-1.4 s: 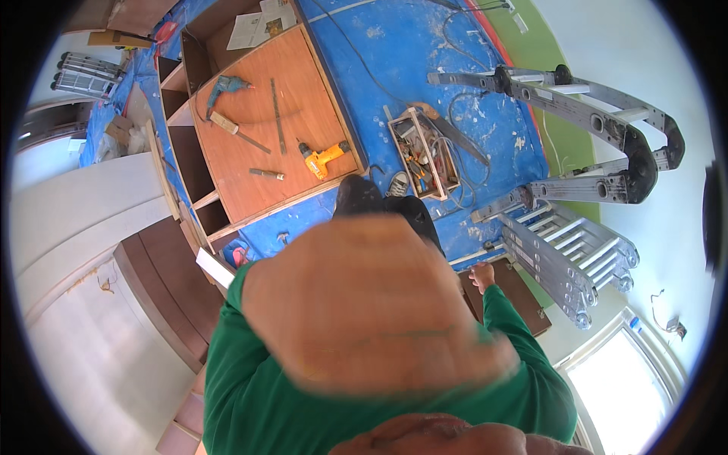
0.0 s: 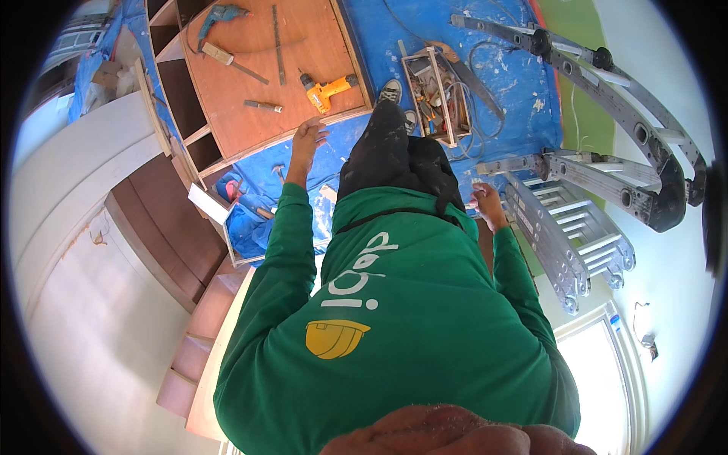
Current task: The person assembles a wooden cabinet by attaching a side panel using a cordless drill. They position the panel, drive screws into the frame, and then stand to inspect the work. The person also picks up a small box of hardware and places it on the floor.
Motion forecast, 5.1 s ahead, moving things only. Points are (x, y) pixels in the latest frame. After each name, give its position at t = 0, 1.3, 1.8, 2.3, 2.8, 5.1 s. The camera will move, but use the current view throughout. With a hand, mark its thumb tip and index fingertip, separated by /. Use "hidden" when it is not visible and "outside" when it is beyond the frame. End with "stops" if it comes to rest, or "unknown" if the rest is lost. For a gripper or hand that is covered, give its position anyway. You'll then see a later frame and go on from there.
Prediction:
left hand: (316, 125)/(319, 122) (324, 199)/(330, 196) (312, 196)/(315, 192) (306, 192)/(307, 188) (327, 172)/(330, 166) outside
right hand: (476, 192)/(473, 186) (471, 202)/(466, 198) (451, 147)/(446, 142) (456, 201)/(451, 198) (473, 170)/(468, 165) outside

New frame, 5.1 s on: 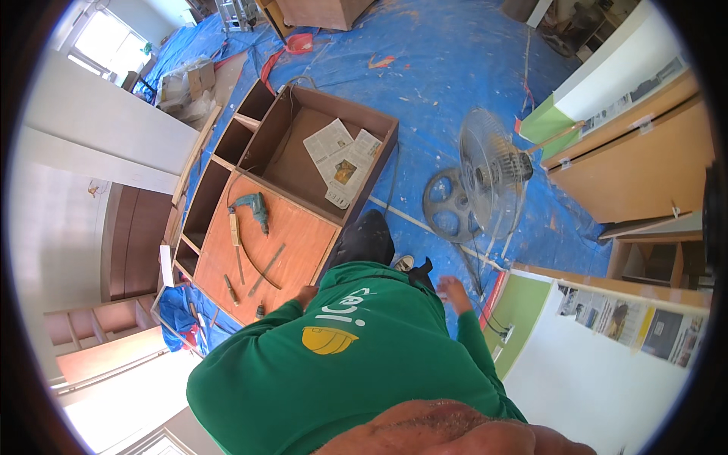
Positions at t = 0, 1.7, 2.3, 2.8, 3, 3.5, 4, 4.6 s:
left hand: (320, 290)/(320, 292) (369, 94)/(369, 100) (378, 107)/(382, 112) (271, 68)/(274, 69) (246, 38)/(247, 42) (267, 69)/(271, 67) (217, 67)/(220, 66) (195, 56)/(196, 56)
right hand: (441, 281)/(437, 279) (482, 79)/(483, 82) (415, 47)/(413, 50) (363, 18)/(365, 20) (317, 12)/(316, 15) (254, 11)/(254, 15) (268, 18)/(271, 20) (242, 21)/(243, 24)

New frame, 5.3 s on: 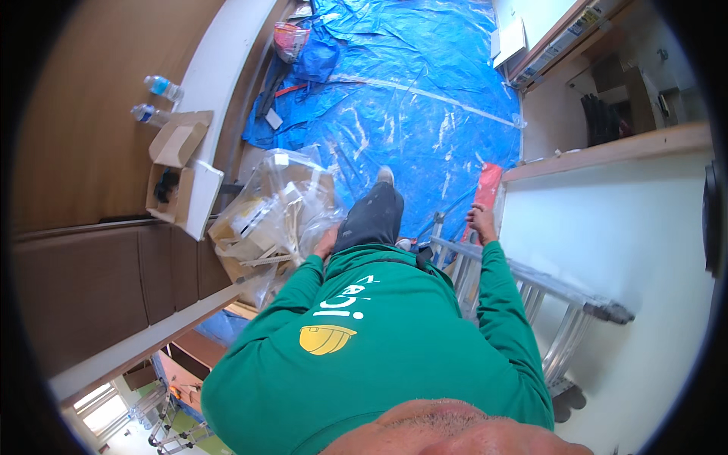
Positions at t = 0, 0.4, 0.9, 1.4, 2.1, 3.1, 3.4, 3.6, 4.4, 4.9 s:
left hand: (346, 229)/(347, 226) (364, 171)/(362, 176) (359, 57)/(359, 62) (366, 76)/(366, 82) outside/(406, 0) outside outside outside outside outside
right hand: (474, 210)/(470, 205) (457, 223)/(455, 229) (483, 117)/(477, 123) (481, 64)/(481, 69) (497, 29)/(495, 33) outside outside outside outside outside

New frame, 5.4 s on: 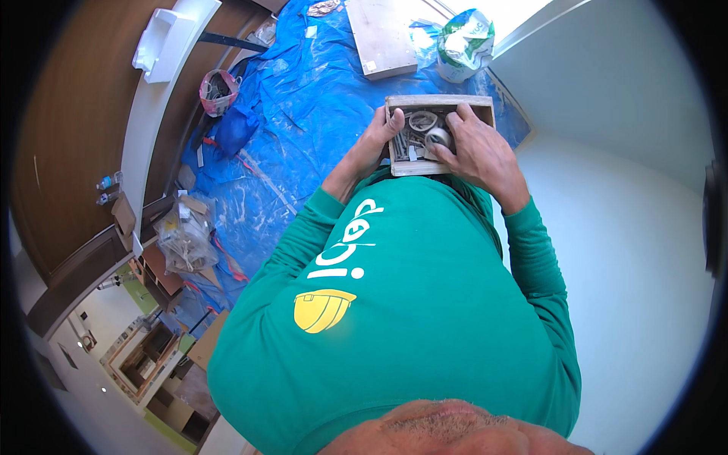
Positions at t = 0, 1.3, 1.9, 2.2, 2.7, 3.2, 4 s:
small wooden box of hardware: (432, 134) (408, 146) (410, 148) (420, 148) (418, 136) (340, 80) (315, 115)
left hand: (397, 108)/(413, 106) (367, 131)/(381, 115) (366, 129)/(384, 118) (382, 128)/(394, 118) (394, 138)/(394, 131) (341, 105)/(349, 106) (319, 126)/(332, 122)
right hand: (440, 146)/(456, 127) (393, 168)/(404, 142) (447, 161)/(460, 142) (474, 161)/(483, 152) (472, 123)/(478, 125) (374, 48)/(379, 41) (410, 43)/(425, 50)

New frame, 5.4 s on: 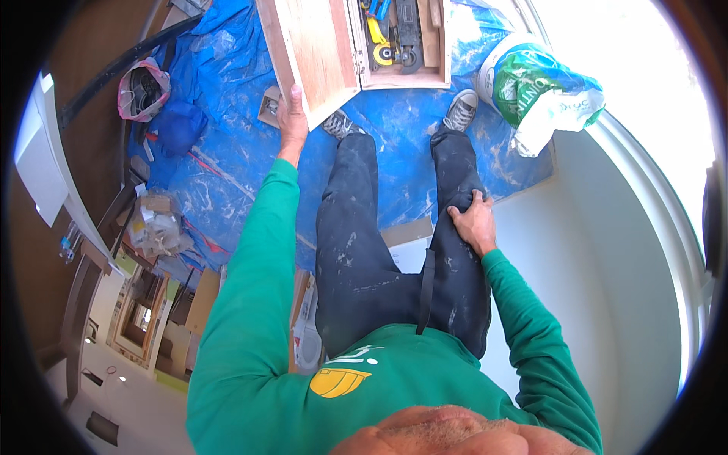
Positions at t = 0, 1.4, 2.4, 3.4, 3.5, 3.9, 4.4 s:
wooden tool case with hinged lid: (347, 48) (352, 46) (350, 46) (358, 48) (358, 49) (357, 56) (353, 64)
left hand: (298, 87)/(294, 84) (309, 86)/(299, 85) (321, 84)/(310, 87) (332, 83)/(315, 88) (332, 83)/(314, 88) (335, 82)/(319, 88) (343, 81)/(323, 87)

